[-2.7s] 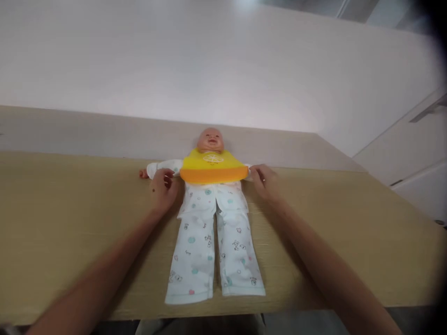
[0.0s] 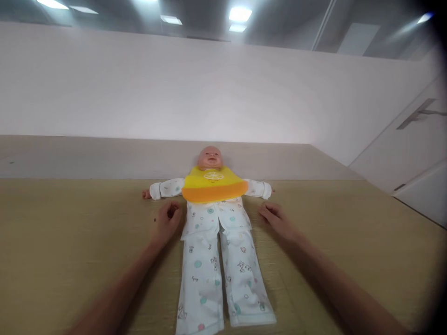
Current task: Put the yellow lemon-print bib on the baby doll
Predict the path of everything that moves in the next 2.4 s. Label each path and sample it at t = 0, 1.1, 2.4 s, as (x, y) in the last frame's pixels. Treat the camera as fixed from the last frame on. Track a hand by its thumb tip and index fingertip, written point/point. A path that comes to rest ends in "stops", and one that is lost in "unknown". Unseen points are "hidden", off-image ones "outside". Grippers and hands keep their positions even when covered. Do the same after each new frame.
left hand: (178, 209)/(180, 210) (175, 211)/(179, 210) (195, 154)/(203, 165)
right hand: (259, 208)/(269, 223) (258, 206)/(267, 218) (224, 156)/(215, 166)

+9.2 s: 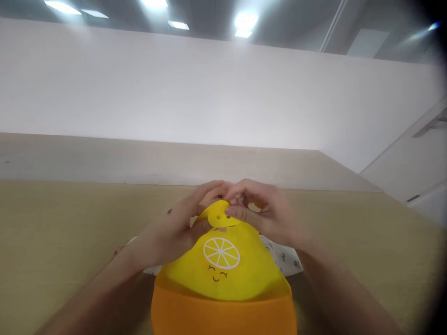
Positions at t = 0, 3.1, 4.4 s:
yellow lemon-print bib: (222, 274) (371, 257) (371, 257)
baby doll in white pajamas: (223, 288) (238, 296) (221, 216)
left hand: (213, 220)/(219, 184) (196, 281)/(198, 269) (200, 187)/(204, 183)
right hand: (227, 210)/(229, 207) (247, 223)/(245, 223) (230, 173)/(234, 173)

